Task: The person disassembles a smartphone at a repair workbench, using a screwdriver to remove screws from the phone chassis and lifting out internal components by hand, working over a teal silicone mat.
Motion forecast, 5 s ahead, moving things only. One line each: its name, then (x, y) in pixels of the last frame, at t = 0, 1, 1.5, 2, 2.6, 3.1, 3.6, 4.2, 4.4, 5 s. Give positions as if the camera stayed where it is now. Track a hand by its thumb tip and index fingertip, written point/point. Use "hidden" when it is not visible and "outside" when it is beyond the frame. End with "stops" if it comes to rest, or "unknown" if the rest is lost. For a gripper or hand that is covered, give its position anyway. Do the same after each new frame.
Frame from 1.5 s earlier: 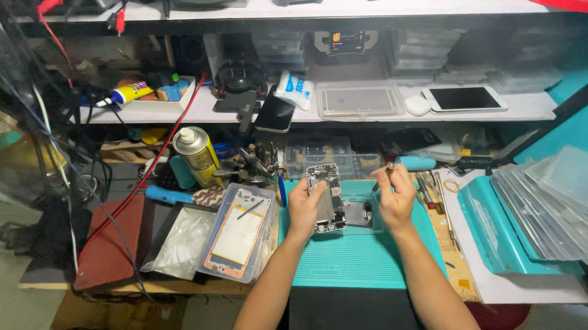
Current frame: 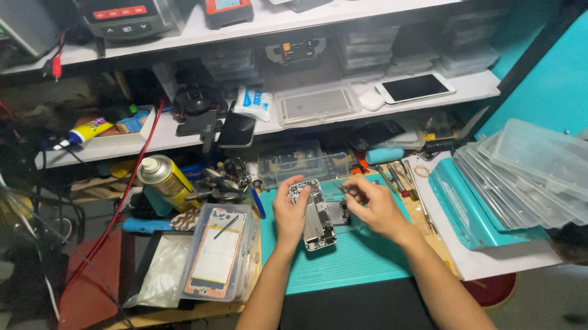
opened smartphone chassis: (313, 215) (291, 222) (293, 222) (297, 219) (299, 219) (301, 220) (300, 219) (291, 213) (286, 213) (277, 207)
slim brass precision screwdriver: (352, 192) (313, 199) (312, 201) (317, 194) (318, 199) (322, 196) (319, 200) (336, 191) (352, 183) (321, 208)
left hand: (308, 189)/(304, 179) (284, 193)/(281, 188) (285, 193)/(283, 190) (287, 192)/(285, 187) (288, 195)/(287, 191) (289, 194)/(289, 188) (288, 195)/(288, 189) (276, 190)/(275, 185) (268, 191)/(269, 183) (269, 193)/(279, 183)
right hand: (347, 199)/(347, 189) (308, 202)/(308, 195) (307, 203)/(307, 195) (314, 196)/(311, 187) (315, 198)/(308, 189) (320, 198)/(314, 190) (315, 200)/(310, 192) (333, 192)/(329, 189) (352, 184)/(350, 179) (333, 218)/(328, 209)

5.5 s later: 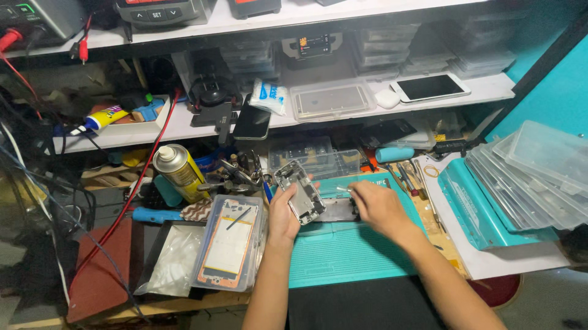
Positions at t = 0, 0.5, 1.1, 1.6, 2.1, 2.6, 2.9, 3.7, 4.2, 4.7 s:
opened smartphone chassis: (300, 192) (332, 209) (331, 215) (315, 204) (319, 203) (315, 202) stops
slim brass precision screwdriver: (348, 191) (355, 168) (348, 175) (380, 206) (376, 200) (363, 180) (333, 184) (327, 194) (328, 193) (332, 192)
left hand: (294, 185)/(301, 174) (331, 198)/(339, 193) (327, 197)/(337, 194) (306, 188)/(314, 180) (311, 187)/(315, 179) (302, 184)/(310, 178) (301, 184)/(308, 180) (302, 186)/(308, 185) (302, 187)/(307, 184) (302, 190)/(304, 182)
right hand: (353, 195)/(353, 188) (346, 172)/(343, 173) (338, 182)/(342, 190) (379, 196)/(386, 194) (371, 208)/(383, 204) (375, 173)/(373, 174) (338, 194)/(334, 176) (322, 194)/(319, 187) stops

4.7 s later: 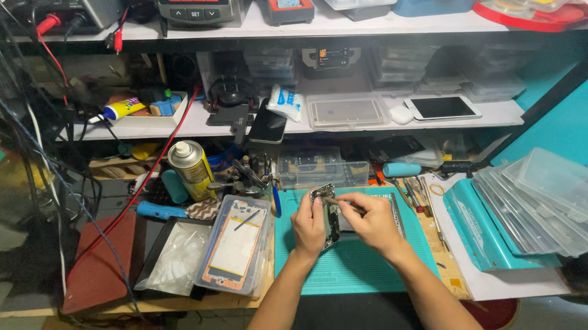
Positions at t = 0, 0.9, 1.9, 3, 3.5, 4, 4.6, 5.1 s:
opened smartphone chassis: (328, 216) (330, 210) (318, 208) (313, 192) (307, 188) (315, 209) (322, 219) (332, 225)
slim brass precision screwdriver: (347, 204) (346, 199) (369, 198) (335, 69) (351, 126) (370, 190) (357, 185) (348, 185)
left hand: (317, 199)/(319, 191) (320, 202)/(317, 183) (307, 195)/(301, 178) (300, 180)/(297, 165) (295, 178)/(292, 164) (305, 190)/(308, 181) (318, 196)/(325, 192) (323, 201)/(333, 199)
right hand: (341, 205)/(338, 198) (340, 201)/(336, 197) (360, 202)/(356, 197) (332, 63)/(336, 57) (327, 65)/(337, 65) (357, 180)/(355, 194) (352, 189)/(350, 180) (344, 195)/(350, 201)

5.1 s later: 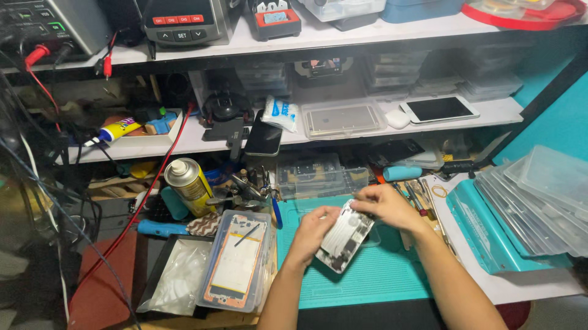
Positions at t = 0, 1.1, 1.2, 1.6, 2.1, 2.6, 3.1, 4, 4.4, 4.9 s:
opened smartphone chassis: (345, 236) (298, 209) (297, 208) (297, 207) (310, 222) (330, 235) (327, 217) (319, 211) stops
slim brass precision screwdriver: (358, 193) (363, 207) (361, 208) (357, 210) (360, 211) (356, 214) (359, 206) (353, 208) stops
left hand: (334, 212)/(344, 209) (321, 206)/(322, 189) (321, 205)/(321, 188) (322, 206)/(322, 189) (329, 212)/(330, 195) (337, 221)/(338, 201) (338, 207)/(336, 189) (331, 206)/(336, 201) (330, 207)/(334, 204) (328, 207)/(334, 212)
right hand: (354, 204)/(361, 210) (358, 209)/(353, 196) (356, 211)/(352, 200) (353, 210)/(350, 199) (355, 213)/(353, 204) (357, 213)/(352, 217) (356, 208)/(352, 204) (354, 207)/(347, 207) stops

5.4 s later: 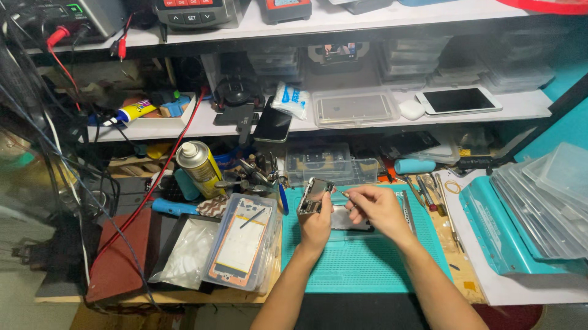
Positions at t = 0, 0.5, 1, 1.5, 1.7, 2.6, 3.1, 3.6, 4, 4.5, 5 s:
opened smartphone chassis: (315, 196) (306, 190) (300, 186) (301, 190) (300, 190) (315, 196) (310, 196) (306, 195) (329, 210) (352, 216) (327, 199)
slim brass precision screwdriver: (352, 197) (356, 193) (375, 194) (361, 187) (372, 182) (398, 188) (376, 207) (370, 203) (368, 189) (376, 183) (373, 204)
left hand: (327, 195)/(334, 198) (323, 191)/(332, 193) (321, 189)/(317, 170) (323, 191)/(321, 171) (325, 193)/(326, 176) (343, 201)/(334, 176) (334, 196)/(329, 172) (316, 190)/(331, 172) (340, 203)/(344, 185) (362, 218)/(369, 209) (337, 200)/(341, 187)
right hand: (352, 196)/(346, 190) (361, 197)/(356, 194) (370, 198)/(360, 190) (354, 193)/(353, 199) (362, 191)/(359, 191) (400, 183)/(389, 185) (373, 212)/(372, 200) (364, 209)/(360, 199) (360, 192)/(357, 195) (367, 186)/(364, 183) (369, 209)/(364, 196)

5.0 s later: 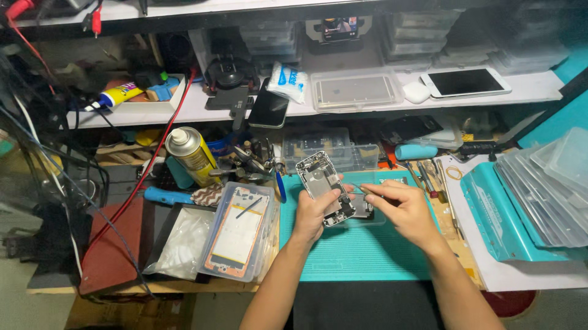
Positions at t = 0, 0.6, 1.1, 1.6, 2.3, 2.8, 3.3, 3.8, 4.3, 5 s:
opened smartphone chassis: (325, 189) (307, 180) (308, 181) (323, 197) (348, 208) (332, 197) (334, 192) (336, 191) (336, 192) (333, 194)
slim brass precision screwdriver: (374, 194) (368, 199) (368, 198) (359, 195) (367, 203) (362, 193) (365, 191) stops
left hand: (336, 190)/(341, 176) (314, 177)/(319, 165) (316, 178)/(321, 164) (334, 193)/(336, 180) (342, 203)/(344, 184) (342, 193)/(341, 179) (344, 190)/(342, 176) stops
right hand: (370, 199)/(364, 185) (364, 202)/(361, 190) (363, 198)/(361, 188) (365, 194)/(360, 198) (364, 195)/(357, 201) (367, 191)/(360, 192) stops

